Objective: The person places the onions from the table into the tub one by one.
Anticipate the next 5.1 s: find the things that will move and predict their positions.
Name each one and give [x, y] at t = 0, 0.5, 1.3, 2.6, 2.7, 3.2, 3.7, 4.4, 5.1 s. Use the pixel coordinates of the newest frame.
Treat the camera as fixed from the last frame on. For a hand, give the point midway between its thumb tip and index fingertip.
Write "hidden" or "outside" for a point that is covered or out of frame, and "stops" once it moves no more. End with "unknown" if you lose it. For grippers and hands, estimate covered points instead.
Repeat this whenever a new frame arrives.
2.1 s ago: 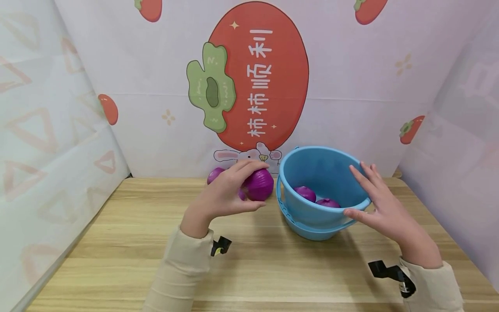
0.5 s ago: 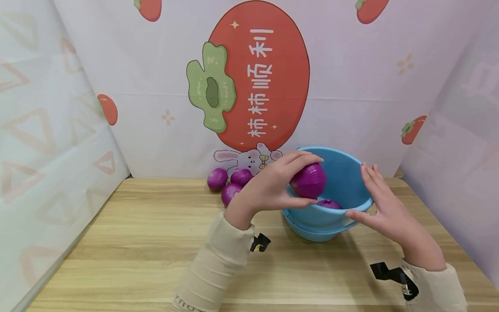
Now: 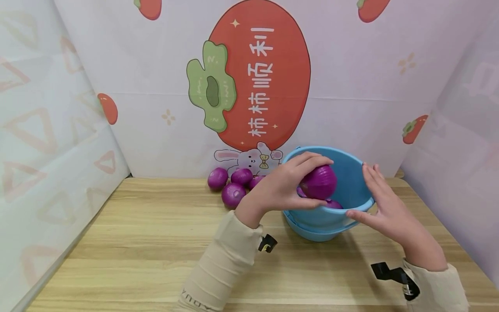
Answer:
left hand: [329, 186] [331, 184] [329, 183] [315, 182] [314, 182] [303, 184] [289, 182] [272, 183] [259, 185]

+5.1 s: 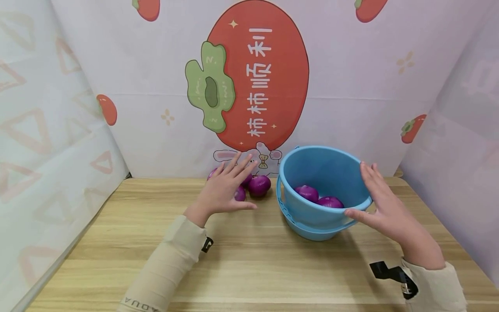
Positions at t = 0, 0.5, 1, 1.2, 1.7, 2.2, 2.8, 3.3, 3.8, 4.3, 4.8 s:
left hand: [258, 185] [252, 187] [248, 192] [247, 192] [244, 194] [242, 195] [240, 197] stops

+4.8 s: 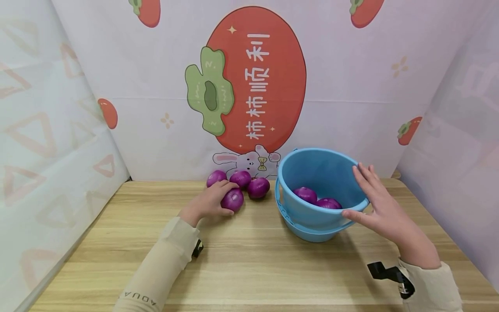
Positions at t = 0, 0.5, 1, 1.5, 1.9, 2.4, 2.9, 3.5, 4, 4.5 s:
purple onion: [232, 199] [230, 198] [229, 198] [229, 200] [229, 198] [229, 198] [227, 196] [226, 194] [225, 191] [226, 187]
left hand: [236, 201] [235, 199] [234, 200] [233, 201] [233, 200] [232, 200] [231, 199] [230, 197] [229, 194] [231, 190]

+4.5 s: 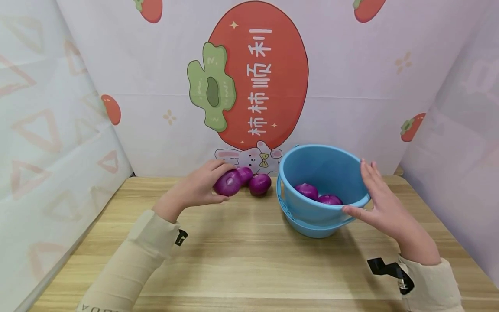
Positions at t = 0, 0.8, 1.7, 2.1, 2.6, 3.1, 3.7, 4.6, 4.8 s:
purple onion: [228, 183] [234, 177] [246, 178] [251, 177] [262, 171] [272, 168] [289, 171] [310, 172] [312, 175]
left hand: [232, 185] [239, 179] [250, 180] [256, 179] [267, 173] [279, 171] [295, 175] [317, 176] [318, 177]

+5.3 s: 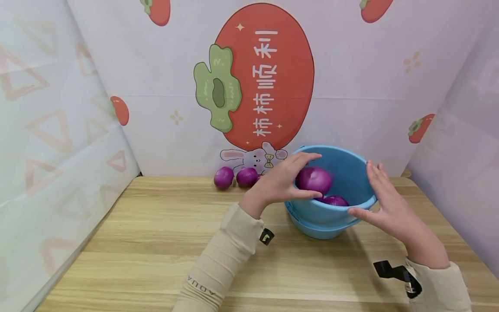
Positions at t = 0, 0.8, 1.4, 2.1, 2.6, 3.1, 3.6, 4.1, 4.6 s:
purple onion: [315, 181] [304, 185] stops
left hand: [322, 178] [315, 179] [299, 182] unknown

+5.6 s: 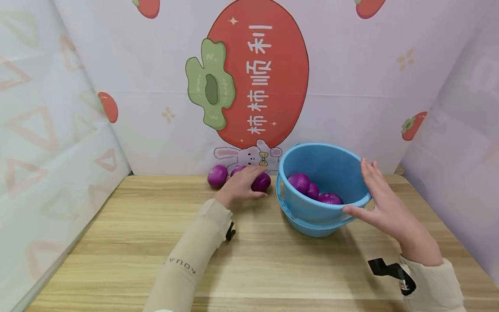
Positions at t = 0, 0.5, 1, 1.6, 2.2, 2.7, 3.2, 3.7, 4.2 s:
purple onion: [260, 182] [260, 187] [257, 191] [256, 191] [255, 192] [253, 188] [251, 181] [249, 177] [243, 171]
left hand: [268, 182] [265, 188] [262, 191] [261, 192] [260, 194] [258, 189] [255, 182] [254, 178] [247, 173]

